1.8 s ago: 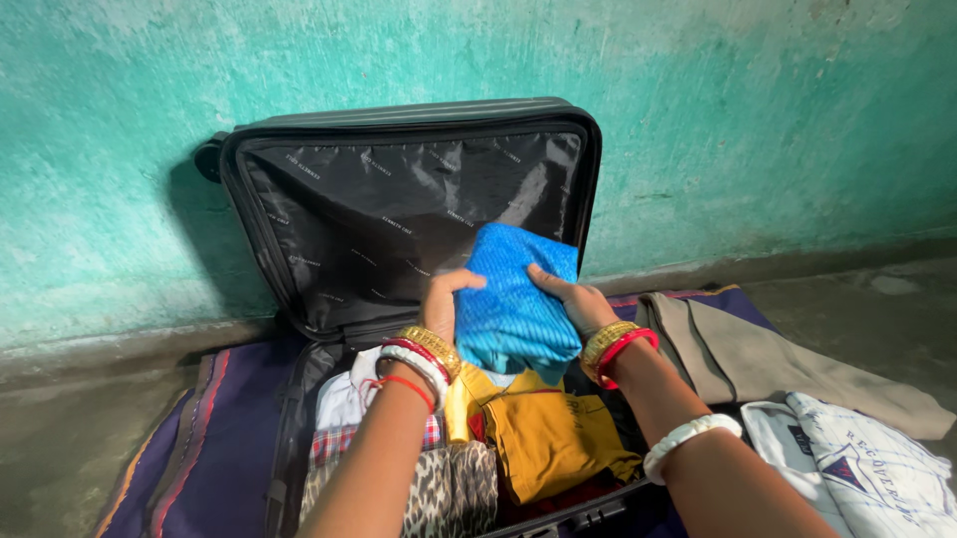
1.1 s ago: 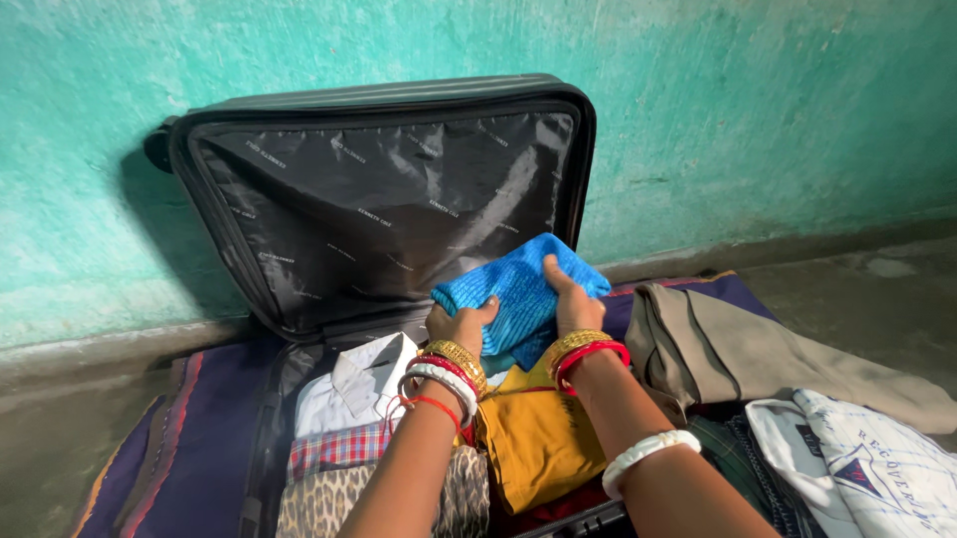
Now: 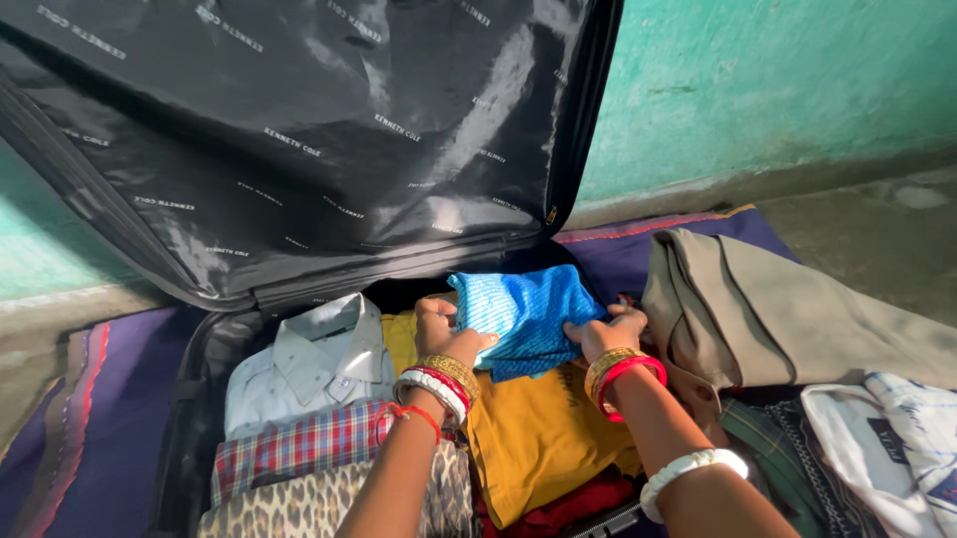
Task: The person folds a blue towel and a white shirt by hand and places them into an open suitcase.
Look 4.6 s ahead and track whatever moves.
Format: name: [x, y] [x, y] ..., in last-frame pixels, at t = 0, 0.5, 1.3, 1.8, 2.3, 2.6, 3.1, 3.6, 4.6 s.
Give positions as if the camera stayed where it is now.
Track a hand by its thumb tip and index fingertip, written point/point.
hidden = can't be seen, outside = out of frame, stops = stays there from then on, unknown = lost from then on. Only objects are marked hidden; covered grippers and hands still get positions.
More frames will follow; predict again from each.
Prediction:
blue striped towel: [523, 318] [511, 331] [507, 336] [637, 441] stops
white checked shirt with triangle logo: [921, 436] [921, 436] [921, 436] [921, 436] [921, 436] [921, 436] [921, 436] [886, 535] [828, 438]
left hand: [487, 335]/[451, 312] [475, 357]/[490, 340] [491, 359]/[494, 309] [474, 360]/[490, 328] [480, 356]/[469, 301] [580, 359]/[564, 315] [772, 433]/[766, 392] outside outside/[920, 508]
right hand: [569, 322]/[608, 309] [557, 345]/[554, 328] [519, 348]/[532, 313] [506, 365]/[520, 332] [543, 356]/[558, 315] [597, 369]/[611, 328] [778, 436]/[786, 406] outside outside

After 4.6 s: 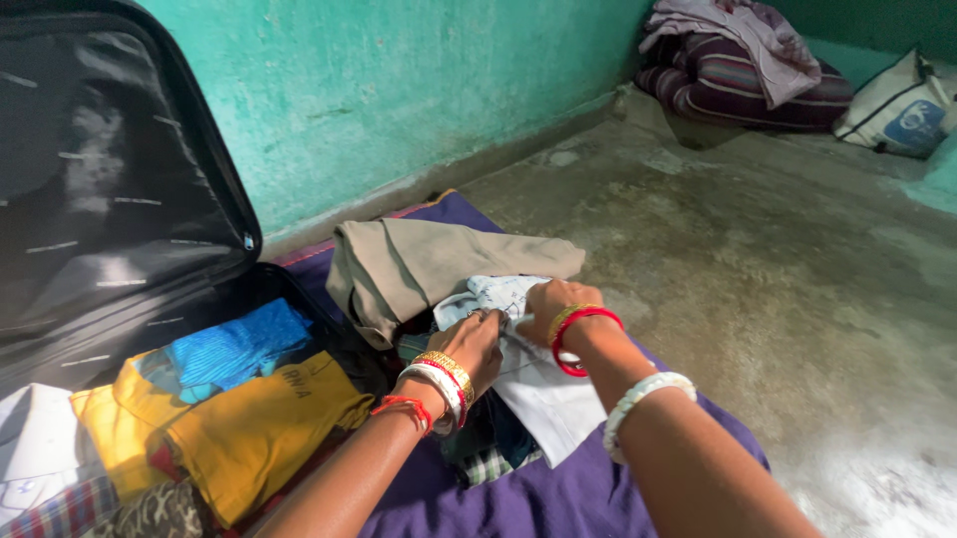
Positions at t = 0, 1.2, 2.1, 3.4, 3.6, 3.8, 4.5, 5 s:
white checked shirt with triangle logo: [516, 317] [337, 230] [54, 284] [18, 376] [21, 366] [43, 367] [80, 394] [66, 379]
left hand: [487, 347]/[492, 327] [305, 197]/[301, 190] outside outside outside outside outside outside
right hand: [520, 326]/[535, 311] [376, 140]/[365, 154] [49, 219]/[85, 230] [156, 282]/[188, 273] [167, 273]/[203, 270] [181, 278]/[206, 263] [52, 257]/[88, 249] [18, 219]/[56, 212]

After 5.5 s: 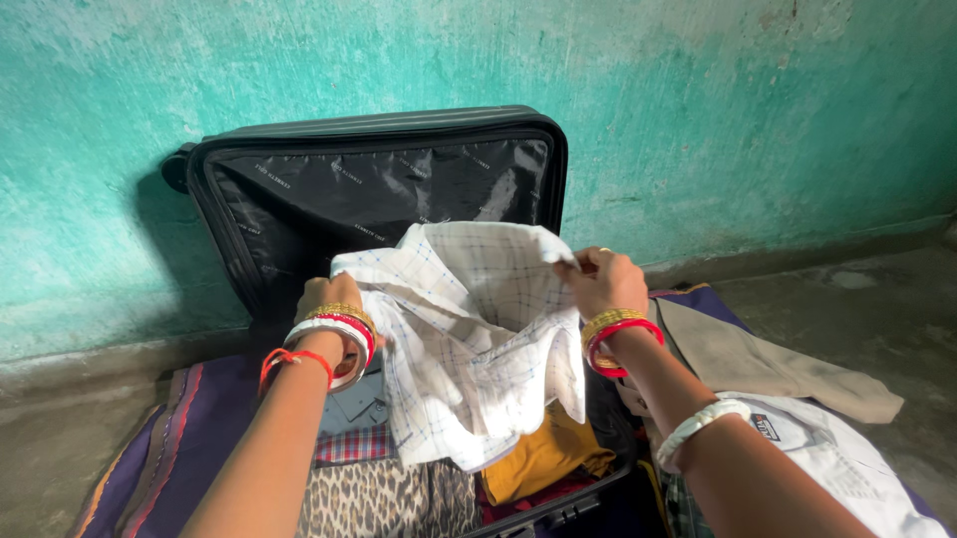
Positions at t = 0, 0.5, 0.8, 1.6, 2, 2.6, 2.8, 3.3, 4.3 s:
white checked shirt with triangle logo: [464, 336] [452, 337] [452, 368] [468, 356] [482, 355] [500, 373] [505, 373] [520, 363] [471, 373]
left hand: [349, 288]/[350, 314] [369, 245]/[370, 271] [427, 253]/[414, 260] [340, 307]/[323, 301] [347, 241]/[341, 252] [455, 243]/[456, 249] [483, 309]/[452, 263] [493, 327]/[451, 292] [385, 239]/[384, 254]
right hand: [555, 264]/[569, 266] [531, 296]/[534, 287] [439, 341]/[481, 297] [602, 255]/[603, 237] [594, 283]/[589, 266] [486, 285]/[496, 255] [507, 263]/[513, 256] [521, 233]/[517, 238] [545, 317]/[537, 288]

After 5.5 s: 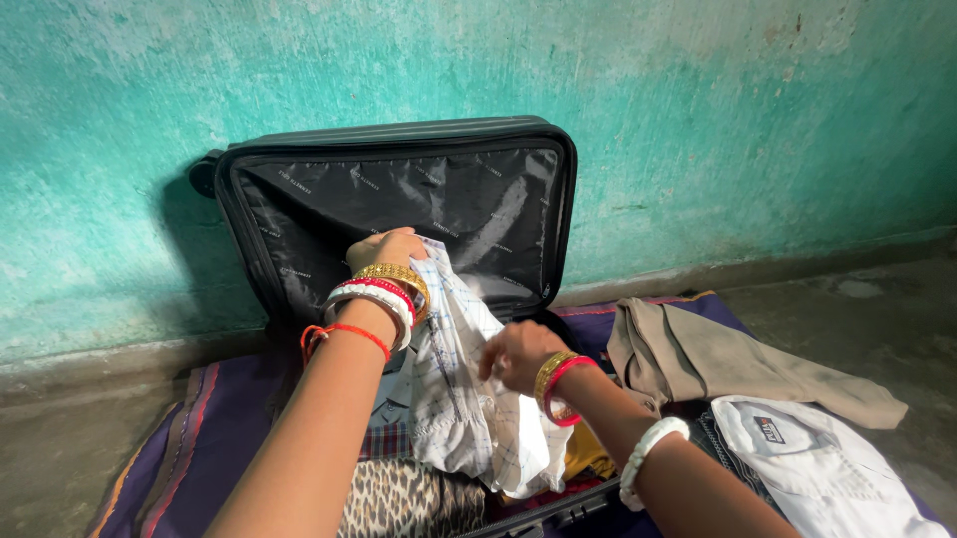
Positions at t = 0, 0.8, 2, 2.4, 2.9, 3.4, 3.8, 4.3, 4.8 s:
white checked shirt with triangle logo: [471, 381] [452, 377] [462, 387] [468, 387] [477, 389] [486, 382] [485, 354] [470, 375] [466, 369]
left hand: [417, 251]/[415, 229] [350, 283]/[339, 262] [432, 322]/[428, 331] [427, 284]/[422, 294] [445, 292]/[434, 311] [455, 270]/[461, 274] [474, 229]/[462, 232] [467, 252]/[445, 269] [474, 227]/[464, 249]
right hand: [503, 369]/[485, 372] [476, 324]/[478, 325] [476, 324]/[476, 316] [465, 328]/[460, 320] [465, 296]/[474, 282] [471, 308]/[491, 286] [514, 242]/[521, 248] [516, 315]/[530, 321] [489, 333]/[478, 323]

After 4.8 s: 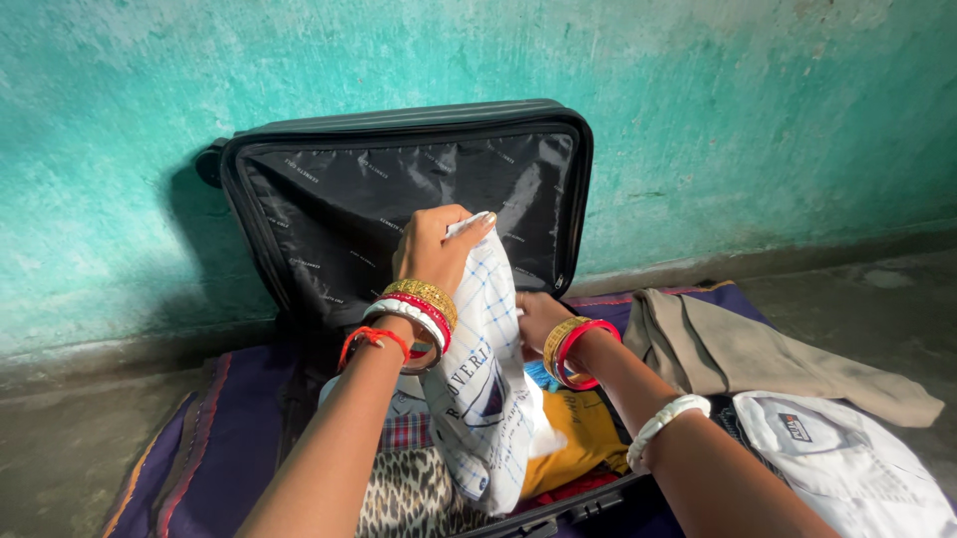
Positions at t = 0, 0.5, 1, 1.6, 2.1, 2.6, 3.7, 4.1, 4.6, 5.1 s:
white checked shirt with triangle logo: [481, 366] [477, 353] [454, 365] [459, 381] [455, 412] [491, 363] [496, 341] [522, 301] [488, 349] [488, 343]
left hand: [490, 218]/[479, 242] [496, 197]/[491, 229] [398, 207]/[391, 231] [334, 217]/[331, 238] [462, 256]/[445, 263] [427, 325]/[408, 289] [439, 262]/[382, 294] [472, 302]/[458, 309] [427, 244]/[442, 259] [439, 211]/[451, 221]
right hand: [505, 327]/[493, 317] [511, 372]/[493, 330] [528, 346]/[539, 337] [611, 353]/[620, 350] [449, 356]/[465, 249] [514, 260]/[529, 239] [503, 241]/[491, 236] [562, 195]/[549, 186] [562, 254]/[559, 241] [546, 275]/[565, 322]

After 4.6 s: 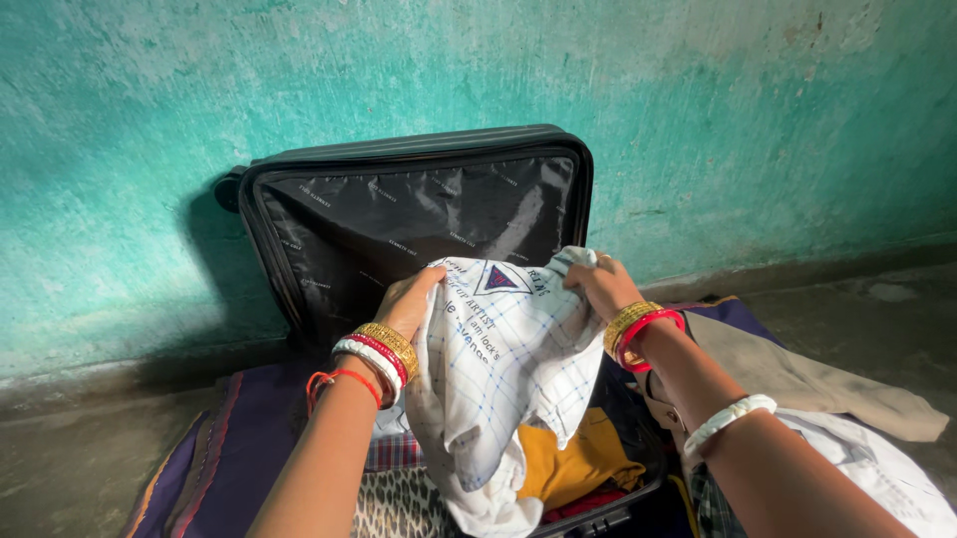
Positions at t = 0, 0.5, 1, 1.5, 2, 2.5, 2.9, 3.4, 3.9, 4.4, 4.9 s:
white checked shirt with triangle logo: [496, 366] [497, 361] [499, 354] [488, 348] [492, 354] [486, 352] [518, 360] [482, 360] [482, 378] [478, 382] [472, 385]
left hand: [437, 265]/[450, 279] [449, 234]/[460, 242] [468, 246]/[477, 241] [432, 246]/[436, 248] [434, 237]/[449, 229] [439, 217]/[449, 228] [445, 253]/[449, 249] [454, 237]/[455, 220] [426, 260]/[427, 255] [393, 278]/[395, 282] [366, 301]/[367, 281]
right hand: [566, 273]/[563, 261] [551, 294]/[571, 340] [547, 253]/[506, 309] [549, 242]/[553, 240] [546, 322]/[527, 346] [513, 300]/[495, 301] [567, 255]/[541, 261] [507, 375]/[499, 372] [524, 307]/[509, 312] [572, 270]/[557, 280] [545, 272]/[553, 261]

